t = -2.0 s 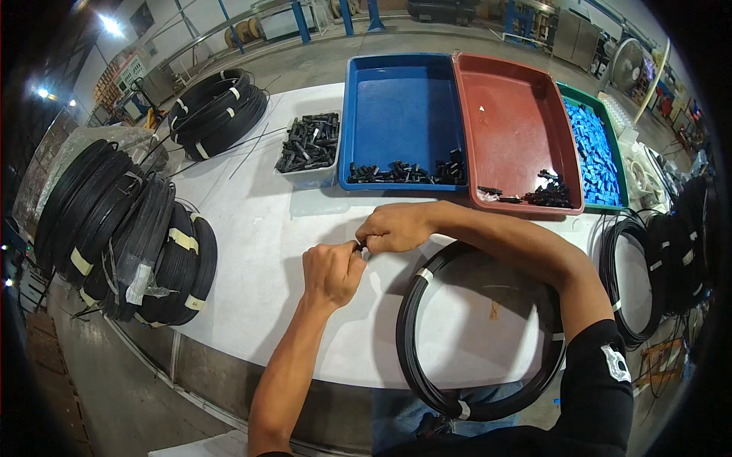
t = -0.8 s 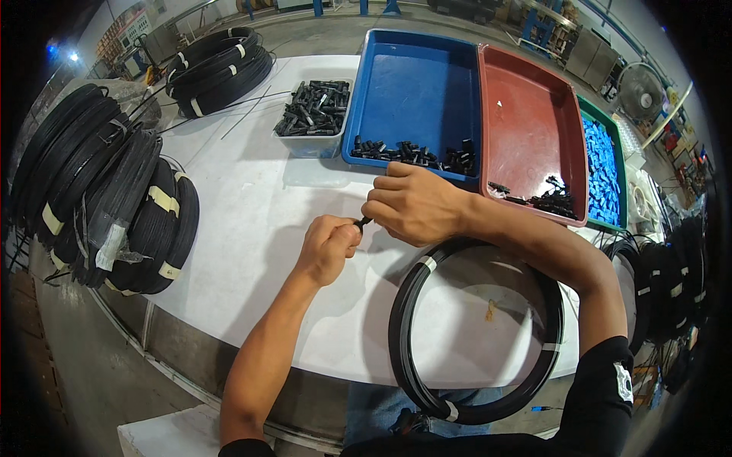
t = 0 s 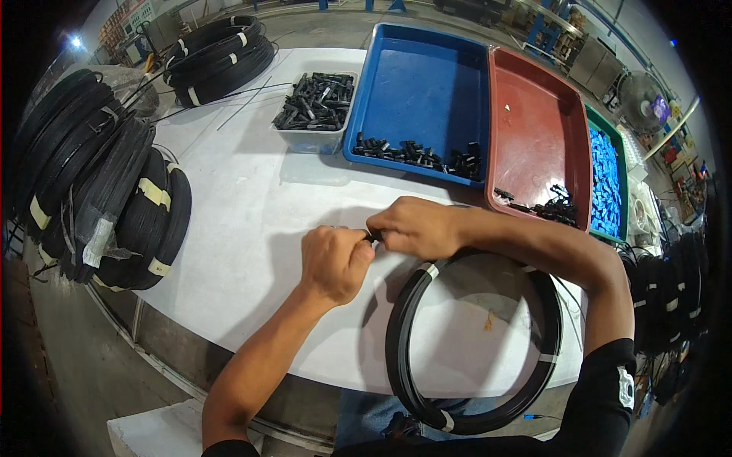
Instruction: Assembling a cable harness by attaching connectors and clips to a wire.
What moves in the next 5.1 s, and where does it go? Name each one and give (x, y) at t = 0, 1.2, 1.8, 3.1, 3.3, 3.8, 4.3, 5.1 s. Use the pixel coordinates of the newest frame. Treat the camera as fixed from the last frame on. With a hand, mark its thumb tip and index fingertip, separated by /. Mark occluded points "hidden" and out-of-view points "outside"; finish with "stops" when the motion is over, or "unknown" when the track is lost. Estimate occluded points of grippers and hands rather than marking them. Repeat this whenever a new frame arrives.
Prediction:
left hand: (366, 245)/(353, 260) (362, 237)/(348, 255) (347, 233)/(339, 259) (350, 229)/(335, 253) (351, 231)/(333, 253) (369, 243)/(353, 255) (371, 239)/(360, 253) (354, 244)/(354, 262)
right hand: (383, 245)/(392, 234) (390, 227)/(395, 217) (380, 240)/(387, 225) (386, 240)/(387, 227) (387, 237)/(384, 225) (389, 252)/(392, 241) (395, 236)/(386, 217) (388, 249)/(392, 242)

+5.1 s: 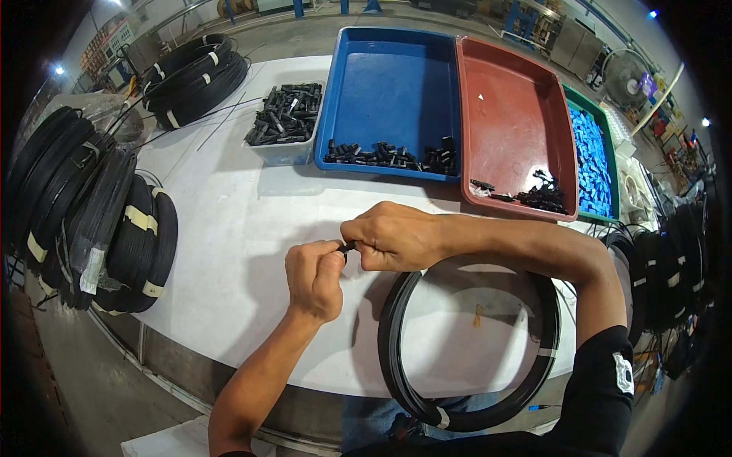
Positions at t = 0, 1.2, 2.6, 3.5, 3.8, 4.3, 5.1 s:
black coiled cable with tape bands: (469, 340) (473, 331) (490, 350) (495, 358) (496, 350) (499, 351) (503, 349)
black cable-end connector: (347, 247) (349, 251) (418, 217) (419, 235) (417, 237) (422, 241) (417, 250)
left hand: (331, 251)/(334, 269) (347, 259)/(343, 264) (433, 285)/(417, 277) (406, 234)/(411, 252) (406, 232)/(409, 252) (413, 251)/(419, 257) (407, 238)/(408, 229)
right hand: (365, 253)/(369, 246) (366, 256)/(365, 247) (433, 232)/(440, 214) (443, 242)/(443, 234) (441, 240)/(447, 231) (439, 251)/(445, 237) (428, 265)/(430, 247)

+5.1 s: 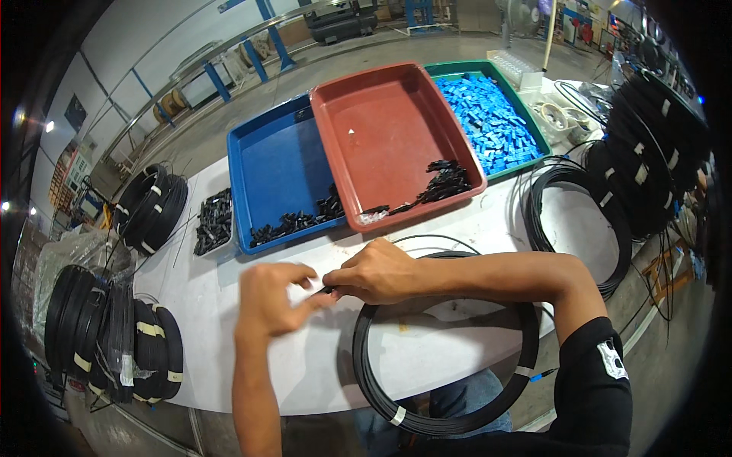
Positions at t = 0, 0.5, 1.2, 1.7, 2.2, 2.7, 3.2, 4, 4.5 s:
black coiled cable with tape bands: (446, 343) (441, 344) (444, 347) (437, 358) (438, 356) (443, 349) (444, 348) (420, 349) (425, 348)
black cable-end connector: (325, 290) (320, 309) (325, 245) (315, 268) (314, 272) (321, 266) (323, 270) hidden hidden
left hand: (307, 285)/(307, 278) (368, 214)/(380, 212) (291, 217)/(289, 210) (297, 273)/(295, 263) (297, 275)/(294, 268) (304, 275)/(296, 254) (325, 281)/(324, 277) (461, 147)/(464, 143) (477, 124)/(488, 122)
right hand: (337, 298)/(337, 283) (344, 304)/(330, 298) (337, 251)/(327, 239) (331, 273)/(313, 258) (330, 280)/(313, 266) (337, 270)/(327, 260) (331, 283)/(319, 273) (307, 292)/(285, 280) (321, 289)/(304, 269)

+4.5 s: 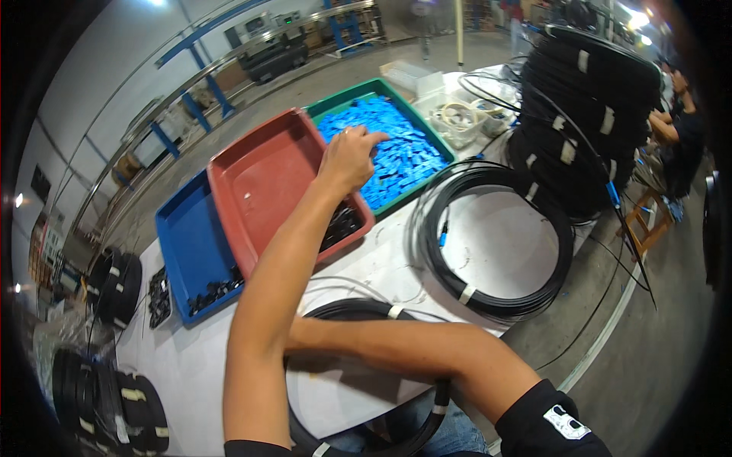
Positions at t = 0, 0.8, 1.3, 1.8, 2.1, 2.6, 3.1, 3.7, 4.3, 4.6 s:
black coiled cable with tape bands: (365, 380) (338, 396) (346, 390) stops
black cable-end connector: hidden (235, 333) (237, 323) (240, 331) (242, 331) (245, 339) (259, 346) (257, 344) (256, 353) (250, 346)
blue connector housing: hidden (223, 340) (221, 343) (223, 340) (237, 342) (240, 344) (250, 356) (247, 354) (244, 362) (239, 354)
left hand: (367, 153)/(381, 147) (226, 343)/(217, 334) (224, 343)/(216, 333) (223, 345)/(227, 336) (230, 346)/(234, 335) (239, 347)/(234, 340) (259, 353)/(249, 347) (242, 353)/(240, 354) (242, 360)/(241, 360) (246, 352)/(233, 347)
right hand: (256, 340)/(238, 325) (240, 332)/(235, 329) (242, 322)/(242, 319) (248, 332)/(248, 326) (249, 331)/(247, 324) (252, 335)/(255, 331) (270, 349)/(267, 341) (272, 338)/(265, 335) (276, 346)/(265, 347) (276, 343)/(259, 341)

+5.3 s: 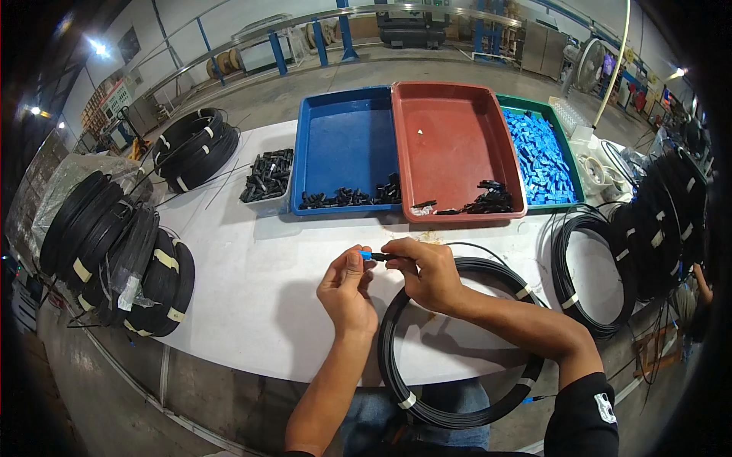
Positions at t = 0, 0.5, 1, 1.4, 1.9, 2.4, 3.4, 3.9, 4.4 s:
black cable-end connector: (380, 257) (371, 261) (363, 255) (369, 263) (370, 271) (377, 278) (376, 266) hidden hidden
blue connector housing: (365, 256) (339, 262) (344, 260) (341, 260) (345, 272) (365, 278) (364, 273) hidden hidden
left hand: (352, 252)/(355, 248) (341, 261)/(341, 258) (342, 261)/(345, 257) (344, 259)/(342, 252) (346, 265)/(349, 261) (351, 279)/(353, 279) (318, 269)/(328, 269) (422, 423)/(416, 423) (394, 415)/(407, 416)
right hand: (393, 262)/(390, 253) (394, 266)/(383, 256) (409, 269)/(371, 255) (410, 273)/(382, 254) (407, 280)/(385, 263) (401, 291)/(392, 277) (384, 275)/(381, 262) (482, 301)/(470, 278) (481, 406)/(482, 395)

